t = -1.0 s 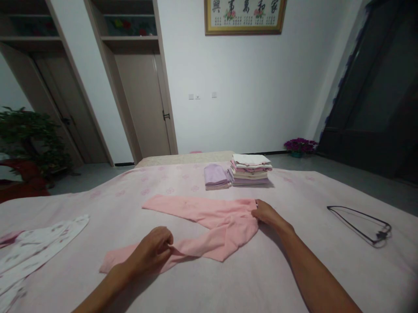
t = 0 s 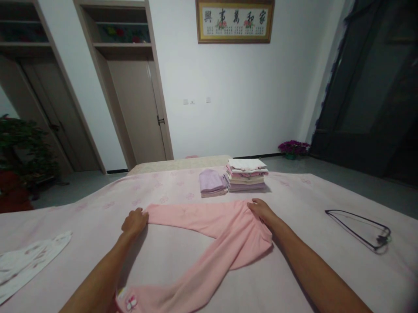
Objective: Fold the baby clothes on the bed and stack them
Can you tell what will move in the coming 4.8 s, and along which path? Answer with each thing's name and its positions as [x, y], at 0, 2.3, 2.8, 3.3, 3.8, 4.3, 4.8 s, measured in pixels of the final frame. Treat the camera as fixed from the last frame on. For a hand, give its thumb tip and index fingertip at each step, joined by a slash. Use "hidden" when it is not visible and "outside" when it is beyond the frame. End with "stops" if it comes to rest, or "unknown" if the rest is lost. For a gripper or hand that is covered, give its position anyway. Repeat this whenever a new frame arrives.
pink baby pants: [222, 233] [223, 240] [222, 236] [224, 236] [223, 236] [213, 225] [214, 239]
left hand: [147, 212]/[144, 214] [128, 230]/[125, 236] [144, 209]/[141, 211] unknown
right hand: [247, 206]/[245, 199] [253, 199]/[256, 206] [243, 195]/[246, 197] [245, 196]/[248, 195] [230, 210]/[231, 201] [212, 248]/[209, 250] [194, 295]/[194, 303]

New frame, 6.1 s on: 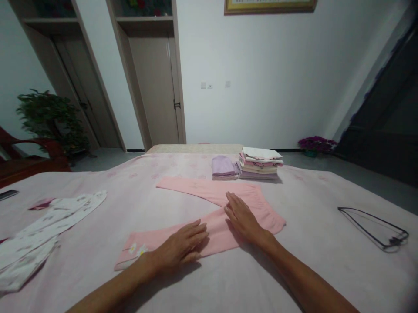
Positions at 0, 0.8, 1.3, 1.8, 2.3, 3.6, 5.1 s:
pink baby pants: [222, 214] [222, 214] [222, 214] [222, 214] [222, 214] [227, 211] [208, 232]
left hand: [200, 259]/[211, 238] [189, 260]/[202, 240] [171, 263]/[181, 234] [159, 263]/[169, 235] [174, 211]/[179, 201] [161, 182]/[160, 183] [134, 238]/[125, 243]
right hand: [228, 213]/[223, 203] [232, 224]/[231, 207] [242, 219]/[244, 205] [239, 241]/[232, 220] [240, 202]/[234, 196] [260, 184]/[258, 186] unknown

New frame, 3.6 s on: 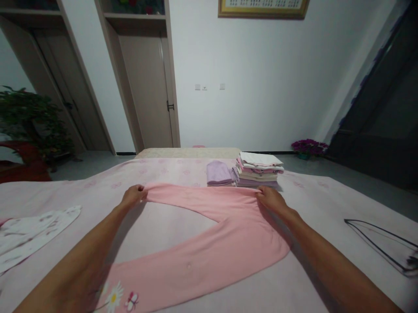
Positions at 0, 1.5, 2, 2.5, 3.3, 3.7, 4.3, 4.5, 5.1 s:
pink baby pants: [223, 230] [201, 258] [204, 217] [211, 217] [209, 218] stops
left hand: [148, 193]/[145, 195] [106, 273]/[94, 280] [132, 211]/[129, 212] [152, 217]/[152, 212] [172, 230]/[172, 233] [170, 233]/[171, 236] [175, 238]/[179, 236] [175, 238]/[178, 238] [135, 212]/[137, 212]

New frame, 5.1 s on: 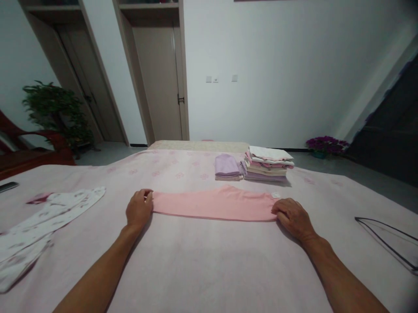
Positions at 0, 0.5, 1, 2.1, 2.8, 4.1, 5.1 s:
left hand: [151, 194]/[153, 195] [146, 197]/[146, 200] [144, 202]/[143, 204] [153, 196]/[151, 198] [154, 196]/[151, 189] [148, 199]/[144, 207] [146, 201]/[144, 205]

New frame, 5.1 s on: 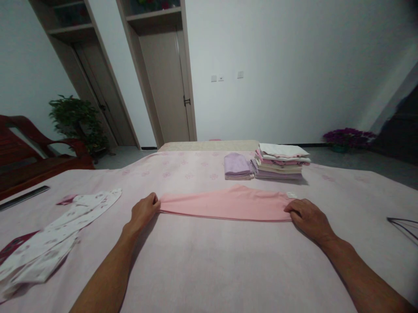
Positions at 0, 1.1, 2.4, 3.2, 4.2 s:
left hand: [159, 202]/[157, 205] [184, 209]/[183, 196] [184, 209]/[182, 196] [200, 214]/[200, 214] [206, 216]/[206, 220]
right hand: [294, 211]/[287, 211] [282, 197]/[274, 196] [255, 196]/[259, 187] [255, 215]/[254, 216] [247, 219]/[249, 222]

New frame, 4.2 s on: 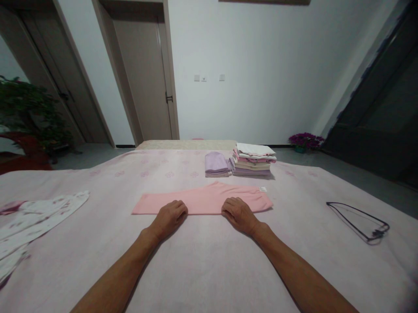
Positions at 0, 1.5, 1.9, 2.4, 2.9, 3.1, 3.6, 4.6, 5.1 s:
left hand: [186, 212]/[186, 216] [139, 203]/[135, 206] [138, 204]/[136, 207] [134, 206]/[133, 209] [173, 206]/[174, 196] [169, 205]/[167, 194] [164, 204]/[161, 193] [164, 204]/[160, 192] [143, 201]/[135, 198]
right hand: [224, 212]/[225, 214] [230, 213]/[225, 216] [229, 213]/[225, 216] [230, 213]/[225, 216] [229, 211]/[225, 213] [234, 203]/[229, 195] [263, 192]/[268, 194] [250, 198]/[247, 186] [247, 200]/[246, 191]

